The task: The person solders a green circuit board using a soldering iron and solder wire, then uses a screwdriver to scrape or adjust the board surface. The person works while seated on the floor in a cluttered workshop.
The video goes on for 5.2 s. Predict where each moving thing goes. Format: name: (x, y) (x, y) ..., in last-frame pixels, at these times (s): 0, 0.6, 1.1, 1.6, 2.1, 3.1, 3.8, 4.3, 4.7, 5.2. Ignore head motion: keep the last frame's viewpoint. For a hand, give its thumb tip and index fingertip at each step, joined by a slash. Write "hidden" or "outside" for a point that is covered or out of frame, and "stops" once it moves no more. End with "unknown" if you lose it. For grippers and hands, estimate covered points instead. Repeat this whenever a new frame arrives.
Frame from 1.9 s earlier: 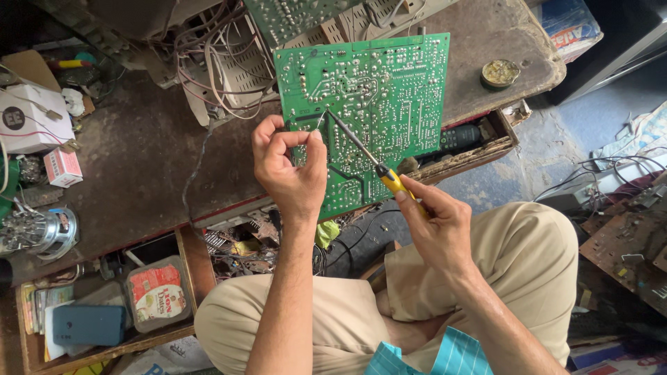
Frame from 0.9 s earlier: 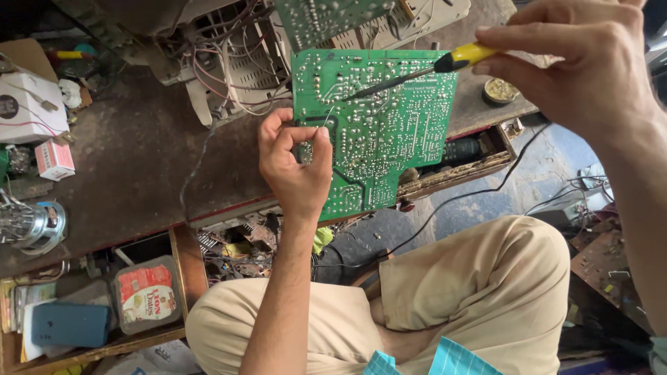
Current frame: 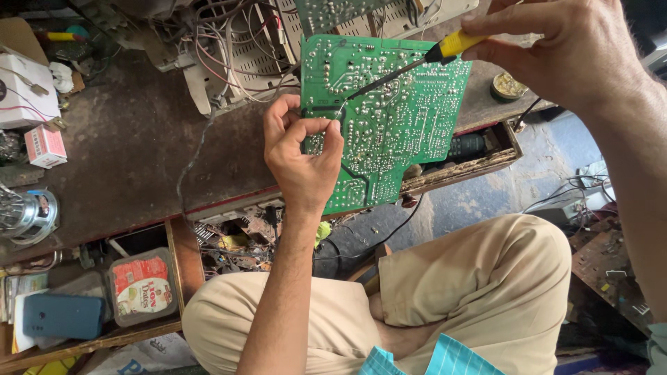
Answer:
yellow-handled soldering iron: (435, 54) (426, 52) (426, 46) (420, 53) (465, 72) (383, 171) (370, 174) (368, 176) stops
piece of solder wire: (336, 117) (332, 117) (326, 117) (327, 118) (320, 117) (321, 121) (304, 124) (306, 128) (302, 128) (300, 129)
left hand: (334, 125)/(327, 123) (331, 124)/(323, 123) (323, 123)/(317, 124) (324, 124)/(317, 126) (317, 123)/(308, 126) (318, 128)/(311, 131) (303, 132)/(293, 138) (303, 136)/(293, 142) stops
right hand: (468, 55)/(469, 26) (461, 49)/(456, 24) (467, 40)/(463, 18) (459, 47)/(455, 25) (489, 98)/(500, 75) (396, 199)/(405, 179) (382, 204)/(391, 185) (379, 205)/(388, 186) stops

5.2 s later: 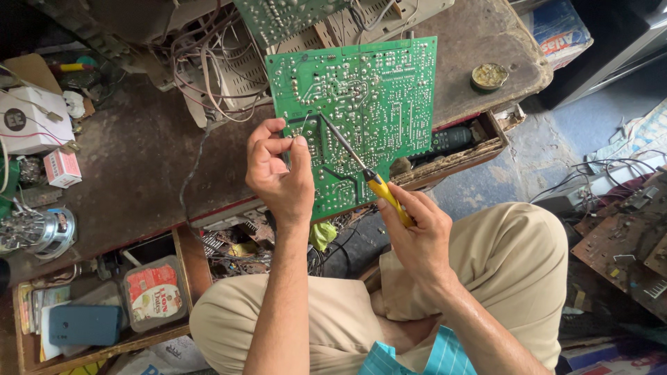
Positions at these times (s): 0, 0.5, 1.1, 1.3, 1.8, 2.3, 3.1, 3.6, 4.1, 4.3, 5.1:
yellow-handled soldering iron: (370, 174) (368, 175) (370, 176) (368, 175) (370, 176) (470, 153) (409, 169) (435, 159) (442, 162) (450, 172) (431, 159)
piece of solder wire: (301, 131) (301, 132) (301, 133) (300, 132) (300, 132) (294, 134) (378, 226) (377, 232) (361, 216) (300, 176) (267, 224)
left hand: (301, 140)/(293, 147) (300, 142)/(292, 149) (299, 141)/(290, 147) (299, 141)/(291, 148) (299, 141)/(290, 147) (295, 142)/(286, 148) (376, 230)/(369, 229) (373, 238)/(369, 234) (357, 218)/(353, 212) (298, 186)/(292, 185) (261, 232)/(260, 229)
right hand: (381, 202)/(390, 182) (382, 204)/(390, 184) (382, 204)/(390, 184) (383, 204)/(390, 184) (383, 204)/(391, 184) (471, 192)/(480, 172) (386, 221)/(396, 199) (407, 212)/(418, 183) (416, 206)/(427, 186) (427, 211)/(434, 193) (419, 188)/(417, 174)

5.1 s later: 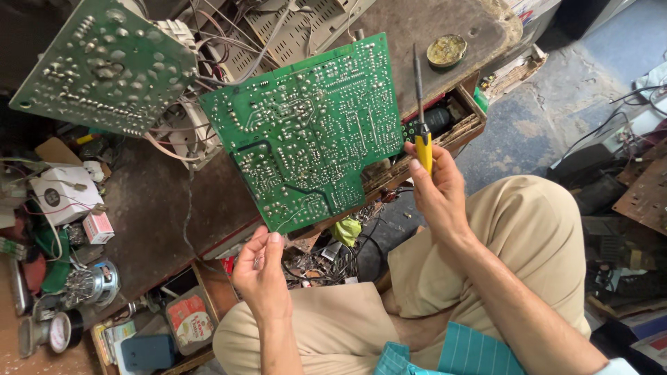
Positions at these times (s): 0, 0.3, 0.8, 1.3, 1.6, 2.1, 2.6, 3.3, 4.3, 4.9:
yellow-handled soldering iron: (422, 130) (423, 133) (430, 137) (423, 149) (420, 151) (421, 149) (419, 140) (421, 135) (421, 138) (418, 141)
piece of solder wire: (278, 229) (271, 238) (252, 283) (232, 314) (232, 309) (233, 310) (239, 310) (255, 297) (248, 298) (238, 307)
left hand: (274, 238)/(274, 235) (265, 250)/(266, 245) (249, 279)/(251, 273) (222, 288)/(224, 285) (223, 281)/(225, 279) (222, 282)/(226, 278) (227, 280)/(230, 275) (243, 270)/(247, 268) (231, 273)/(238, 270) (221, 280)/(229, 275)
right hand: (415, 163)/(412, 149) (421, 164)/(416, 151) (428, 168)/(419, 153) (425, 179)/(412, 163) (423, 182)/(410, 165) (423, 180)/(410, 163) (420, 169)/(408, 153) stops

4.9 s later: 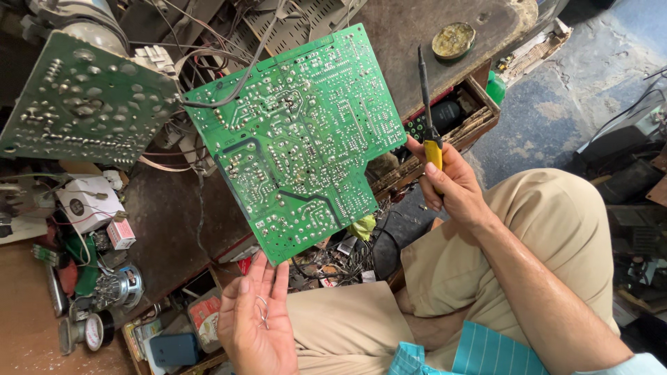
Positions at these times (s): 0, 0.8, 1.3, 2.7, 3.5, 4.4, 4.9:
yellow-handled soldering iron: (431, 135) (432, 134) (431, 135) (432, 134) (410, 167) (421, 163) (428, 155)
piece of solder wire: (261, 308) (269, 304) (264, 305) (270, 300) (281, 297) (288, 303) (295, 302)
left hand: (243, 283)/(251, 278) (251, 278)/(257, 275) (246, 281)/(253, 277) (253, 276)/(257, 273) (268, 272)/(270, 269) (275, 277)/(277, 276) (283, 281)/(285, 274)
right hand: (432, 165)/(420, 148) (432, 164)/(423, 150) (431, 164)/(423, 152) (431, 163)/(420, 149) (392, 206)/(405, 189) (401, 197)/(404, 186) (402, 191)/(406, 181)

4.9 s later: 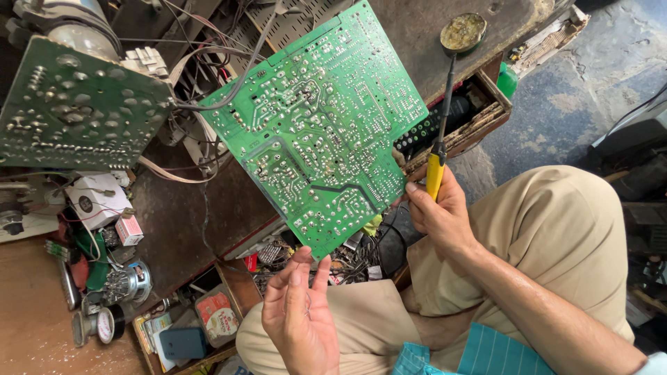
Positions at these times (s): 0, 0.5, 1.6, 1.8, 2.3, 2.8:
yellow-handled soldering iron: (439, 150) (434, 153) (438, 151) (436, 152) (438, 152) (476, 170)
piece of solder wire: (306, 297) (305, 292) (311, 226) (318, 222) (316, 218) (321, 217)
left hand: (294, 276)/(296, 269) (292, 272)/(293, 265) (309, 238)/(304, 233) (314, 231)/(309, 229) (314, 230)/(310, 225) (319, 228)/(317, 227)
right hand: (413, 186)/(416, 176) (410, 187)/(415, 179) (410, 186)/(415, 176) (409, 186)/(414, 178) (415, 186)/(420, 177) (441, 177)/(455, 169)

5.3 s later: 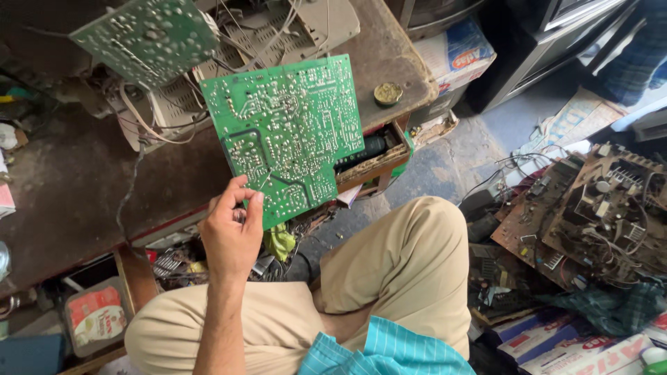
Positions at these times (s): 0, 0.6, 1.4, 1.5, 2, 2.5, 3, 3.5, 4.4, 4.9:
piece of solder wire: (261, 189) (277, 182) (251, 202) (234, 194) (226, 205) (220, 214) (230, 215) (227, 216) (212, 276) (215, 262)
left hand: (259, 195)/(249, 180) (277, 188)/(267, 176) (250, 210)/(241, 205) (234, 205)/(227, 202) (225, 213)/(221, 212) (217, 225)/(213, 221) (227, 226)/(222, 221) (225, 226)/(221, 223) (229, 258)/(213, 269) (232, 239)/(226, 236)
right hand: (611, 148)/(642, 119) (462, 163)/(477, 117) (353, 191)/(377, 142) (347, 188)/(371, 137) (343, 200)/(360, 155) (326, 221)/(358, 156) (319, 228)/(355, 159) (313, 228)/(353, 164) (317, 225)/(350, 167) (316, 225)/(349, 169)

